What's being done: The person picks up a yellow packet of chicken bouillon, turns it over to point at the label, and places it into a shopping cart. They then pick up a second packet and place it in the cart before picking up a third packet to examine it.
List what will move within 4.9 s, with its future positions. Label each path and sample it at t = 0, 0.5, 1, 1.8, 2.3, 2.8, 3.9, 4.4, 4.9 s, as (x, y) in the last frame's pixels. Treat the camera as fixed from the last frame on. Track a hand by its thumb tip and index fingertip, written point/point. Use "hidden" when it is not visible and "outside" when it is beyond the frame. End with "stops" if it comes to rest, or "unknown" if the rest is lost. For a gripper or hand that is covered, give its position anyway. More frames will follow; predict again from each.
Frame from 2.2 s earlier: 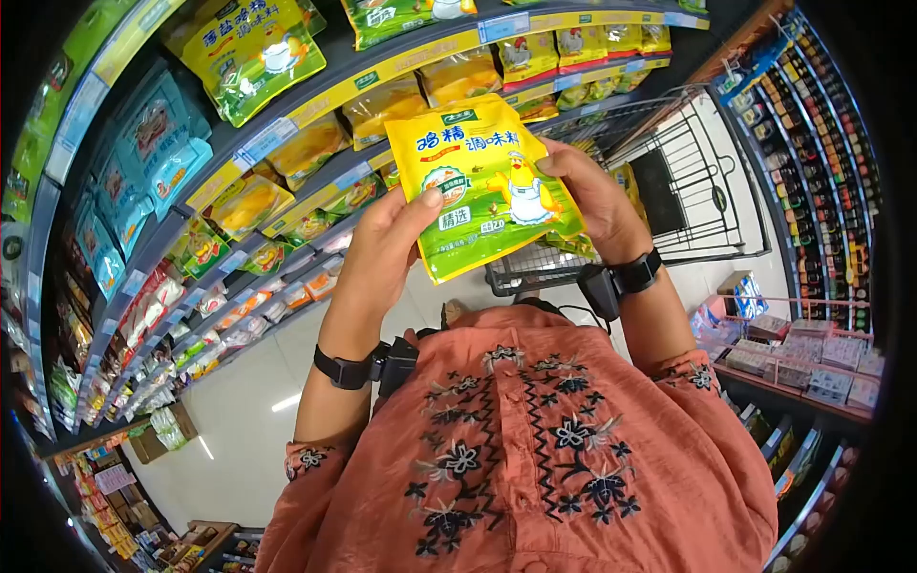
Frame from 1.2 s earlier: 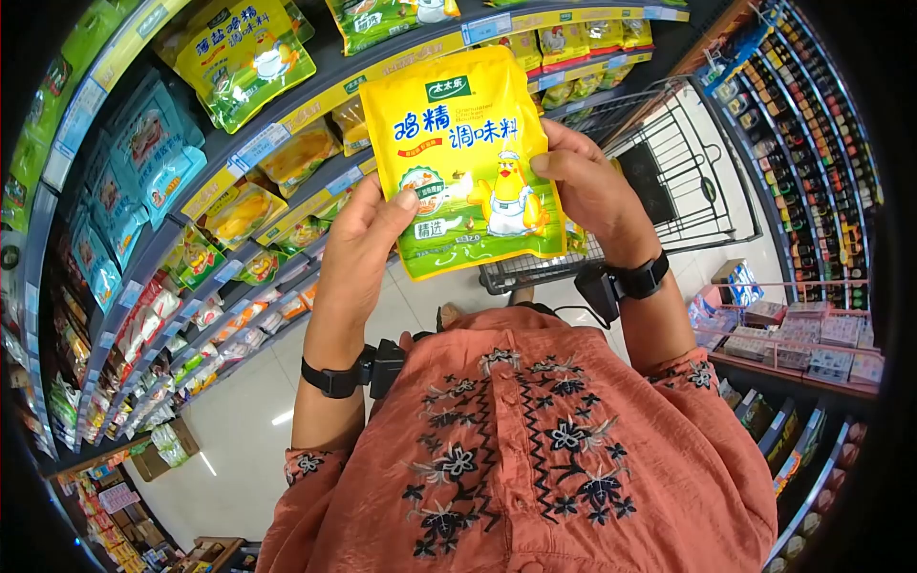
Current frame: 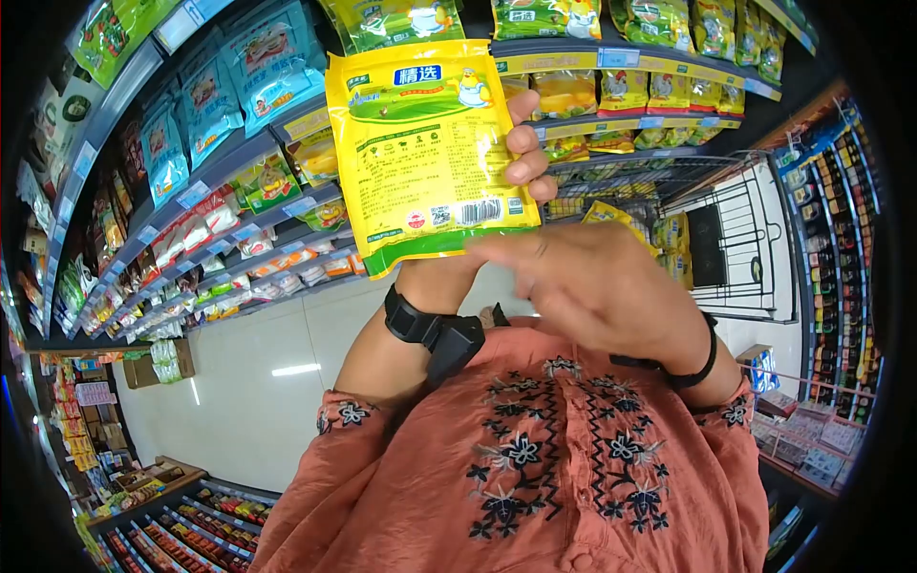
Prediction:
yellow chicken bouillon packet: (427, 155) (428, 141) (427, 132) outside hidden hidden hidden hidden hidden
left hand: (438, 111)/(530, 101) (432, 98)/(521, 87) (432, 91)/(515, 80) outside unknown
right hand: (535, 284)/(490, 245) (528, 283)/(480, 233) (523, 266)/(468, 212) (712, 95)/outside unknown

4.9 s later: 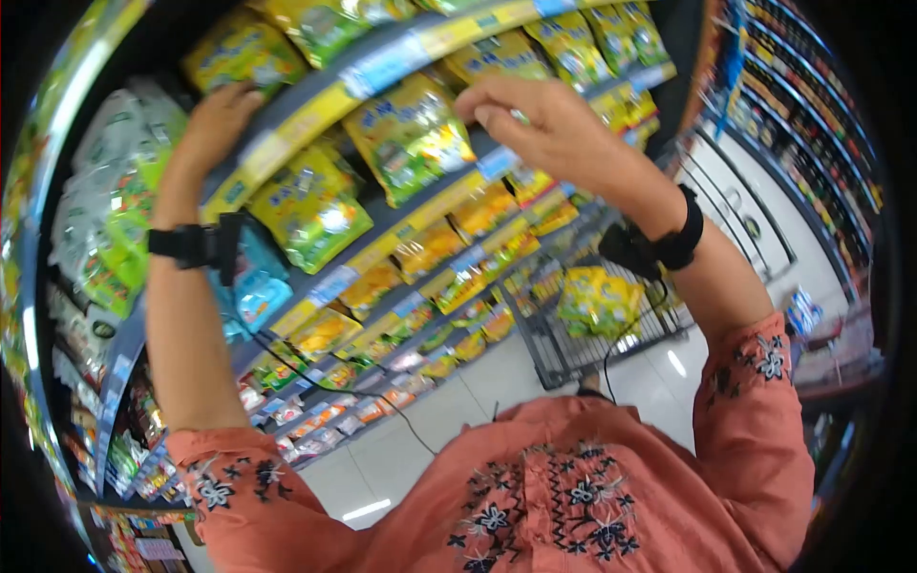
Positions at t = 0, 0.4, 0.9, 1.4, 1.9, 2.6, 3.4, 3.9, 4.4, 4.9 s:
yellow chicken bouillon packet: (580, 297) (580, 297) (580, 297) (580, 297) (579, 296) (587, 278) (531, 289) (452, 311) stops
left hand: (251, 96)/(249, 87) (243, 79)/(237, 62) (501, 308)/(496, 301) (556, 320)/(549, 320) (564, 327)/(559, 322) (551, 314)/(545, 312) (502, 296)/(507, 282) (418, 324)/(427, 309) (412, 330)/(426, 315) (408, 331)/(420, 311)
right hand: (482, 111)/(467, 106) (612, 180)/(600, 180) (611, 257)/(609, 262) (602, 271)/(604, 275) (595, 277)/(597, 279) (596, 269)/(589, 268) (585, 226)/(553, 236) (482, 304)/(465, 285) (484, 304)/(465, 288) (490, 307)/(472, 277)

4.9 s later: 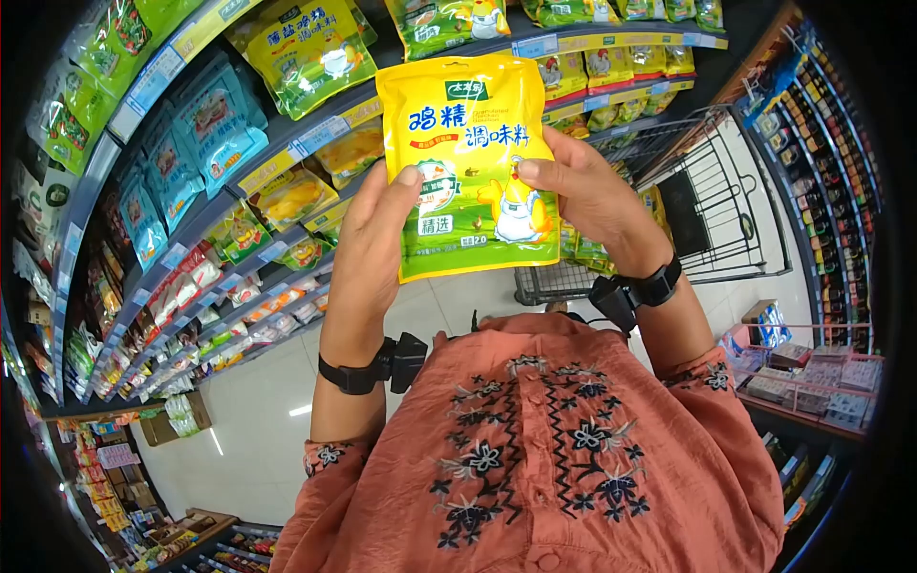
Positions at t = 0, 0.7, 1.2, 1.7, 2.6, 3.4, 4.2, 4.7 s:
yellow chicken bouillon packet: (468, 168) (454, 153) (449, 152) (447, 106) hidden outside hidden hidden
left hand: (412, 172)/(427, 157) (397, 160)/(418, 143) (394, 159)/(415, 142) (412, 147)/(406, 114) unknown
right hand: (519, 164)/(496, 134) (508, 151)/(486, 117) (498, 144)/(478, 116) (507, 117)/(478, 78) outside outside (665, 112)/(660, 111) (667, 221)/(667, 226)

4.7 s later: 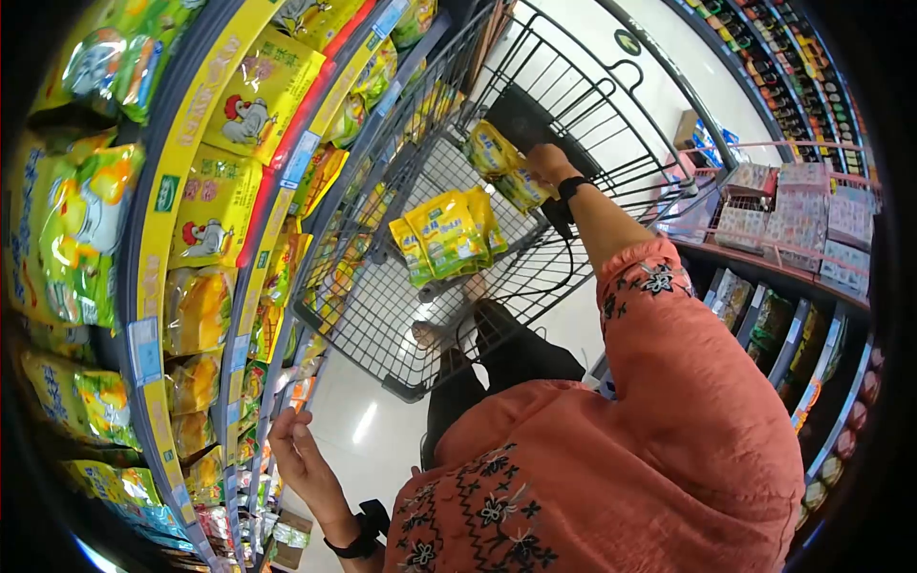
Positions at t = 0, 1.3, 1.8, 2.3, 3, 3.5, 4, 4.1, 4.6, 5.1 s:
yellow chicken bouillon packet: (524, 185) (355, 419) outside outside outside outside outside outside outside outside
left hand: (298, 430)/(292, 413) (400, 398)/(317, 362) outside/(311, 572) outside outside outside outside outside outside outside
right hand: (522, 164)/(527, 166) (397, 389)/(399, 380) outside outside outside outside outside outside outside outside

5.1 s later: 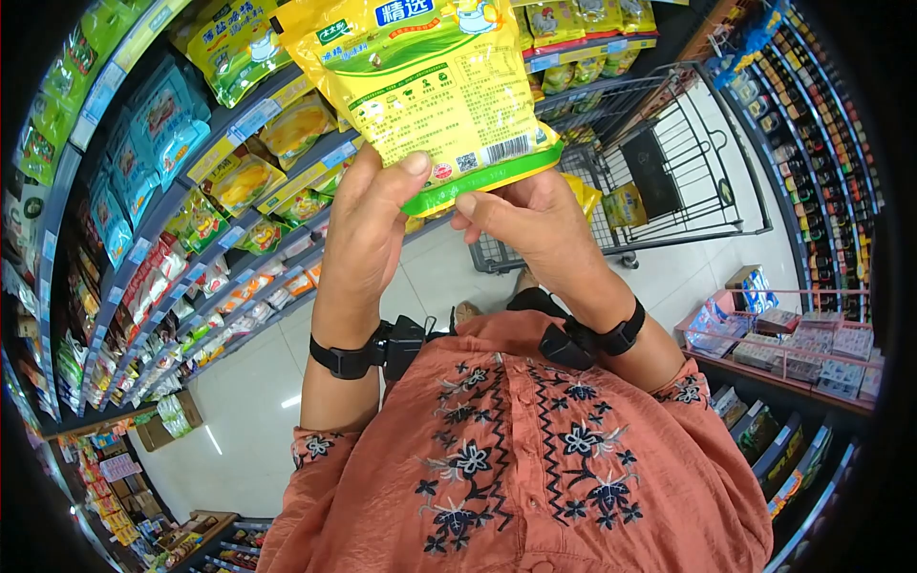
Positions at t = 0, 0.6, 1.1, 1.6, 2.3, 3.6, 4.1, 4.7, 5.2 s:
yellow chicken bouillon packet: (427, 86) (473, 69) (607, 84) (601, 112) (602, 156) (607, 165) stops
yellow chicken bouillon packet: (623, 206) (623, 206) (623, 206) (623, 206) (623, 206) (621, 214) (638, 156) (539, 80) (483, 71)
left hand: (414, 155)/(427, 124) (474, 149)/(454, 118) (581, 145)/(554, 89) (565, 118)/(563, 123) (546, 170)/(531, 182) (564, 184)/(551, 194) (607, 178)/(593, 138) (566, 119)/(563, 109) (485, 94)/(492, 89)
right hand: (462, 203)/(448, 173) (515, 154)/(517, 116) (599, 104)/(581, 98) (639, 105)/(622, 109) (605, 159)/(603, 156) (629, 192)/(633, 198) (664, 139)/(652, 139) (656, 50)/(644, 55) (556, 77)/(524, 75)

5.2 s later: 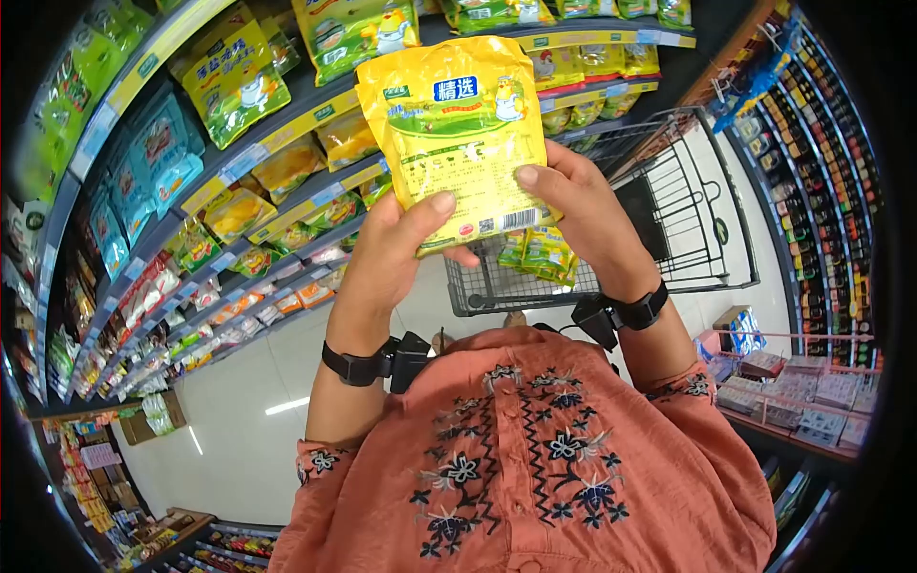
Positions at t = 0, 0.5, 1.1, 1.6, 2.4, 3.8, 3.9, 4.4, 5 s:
yellow chicken bouillon packet: (458, 143) (435, 136) (438, 136) (437, 134) (430, 135) (443, 146) (451, 152) (524, 165) (610, 192)
left hand: (445, 191)/(460, 172) (395, 200)/(409, 168) (392, 206)/(401, 185) (381, 217)/(397, 182) (385, 231)/(380, 177) (431, 187)/(424, 154) (450, 188)/(438, 157) (527, 194)/(516, 161) (574, 217)/(572, 179)
right hand: (522, 169)/(494, 157) (493, 155)/(467, 153) (488, 141)/(460, 145) (485, 143)/(460, 144) (480, 143)/(453, 139) (504, 171)/(483, 143) (516, 177)/(496, 154) (629, 122)/(607, 158) (635, 173)/(626, 181)

